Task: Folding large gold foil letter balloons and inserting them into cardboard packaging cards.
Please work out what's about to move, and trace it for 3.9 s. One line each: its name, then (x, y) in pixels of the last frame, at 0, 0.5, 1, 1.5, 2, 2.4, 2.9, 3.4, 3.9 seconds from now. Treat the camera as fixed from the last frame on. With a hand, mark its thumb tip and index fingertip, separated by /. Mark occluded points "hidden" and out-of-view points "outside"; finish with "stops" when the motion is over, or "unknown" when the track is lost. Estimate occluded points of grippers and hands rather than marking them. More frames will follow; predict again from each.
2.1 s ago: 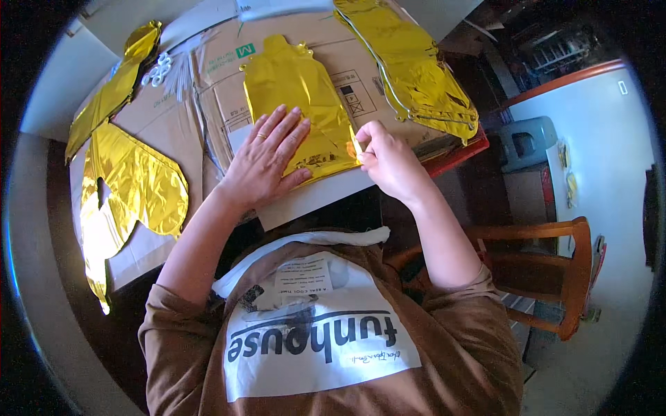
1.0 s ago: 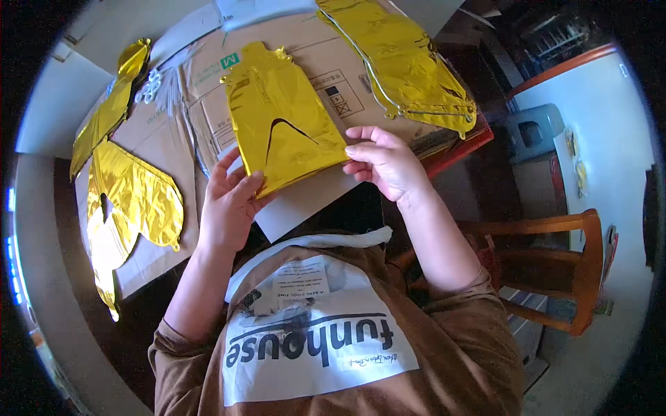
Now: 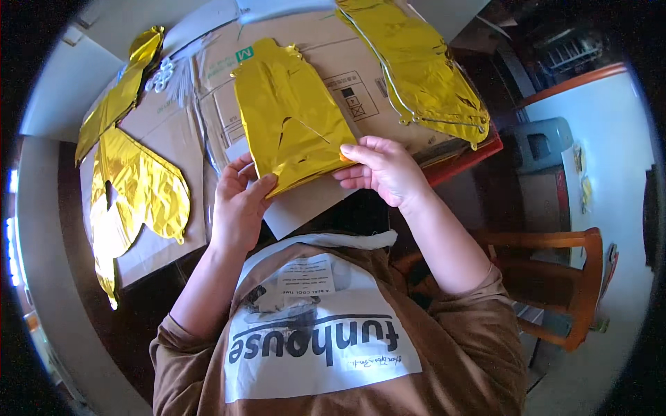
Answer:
gold foil letter balloon: (288, 116) (283, 118) (277, 121) (270, 124) (272, 126) (274, 127) (275, 129) (274, 126) (269, 117)
left hand: (267, 175)/(259, 155) (248, 174)/(254, 171) (253, 183)/(258, 179) (268, 185)/(283, 179) (276, 197)/(282, 197) (275, 196)/(280, 197) (276, 191)/(284, 200) (266, 191)/(277, 197) (325, 168)/(334, 150)
right hand: (345, 147)/(344, 151) (347, 146)/(346, 147) (346, 145)/(344, 146) (339, 149)/(339, 152) (344, 149)/(343, 153) (351, 149)/(353, 155) (352, 147)/(355, 150) (355, 153)/(359, 141) (357, 150)/(360, 137)

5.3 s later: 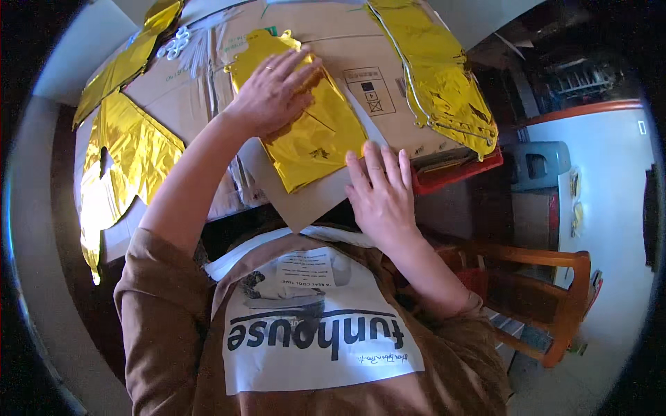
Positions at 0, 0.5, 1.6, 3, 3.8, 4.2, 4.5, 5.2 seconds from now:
gold foil letter balloon: (307, 120) (292, 98) (296, 103) (308, 100) (304, 128) (304, 128) (297, 130) (307, 134)
white cardboard packaging card: (315, 200) (315, 200) (331, 184) (326, 177) (367, 139) stops
left hand: (313, 96)/(325, 64) (313, 162)/(323, 133) (288, 193)/(285, 152) (278, 180)/(282, 158) (259, 195)/(264, 189) (255, 194)/(261, 187) (256, 194)/(262, 187) (269, 200)/(275, 190)
right hand: (348, 188)/(355, 155) (334, 182)/(354, 149) (358, 151)/(377, 146) (351, 174)/(364, 176) (324, 204)/(319, 210) (330, 204)/(322, 213) (350, 192)/(335, 201) (342, 212)/(351, 202)

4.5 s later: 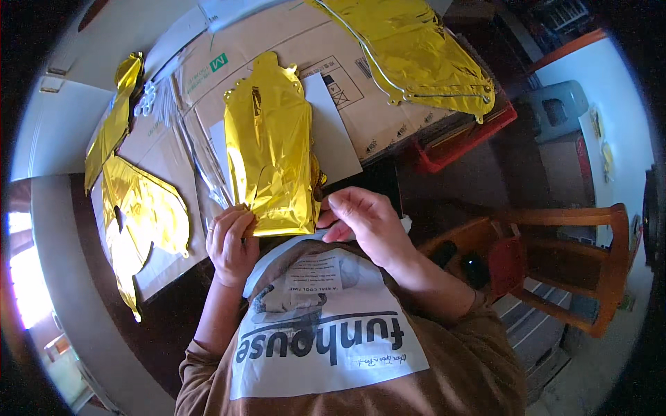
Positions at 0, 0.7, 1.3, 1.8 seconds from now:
gold foil letter balloon: (270, 148) (276, 150) (267, 138) (267, 133)
left hand: (248, 219)/(249, 213) (261, 223)/(261, 213) (232, 219)/(222, 195) (256, 178)/(230, 154)
right hand: (331, 198)/(322, 209) (330, 220)/(339, 206) (353, 173)/(352, 157) (337, 160)/(343, 141)

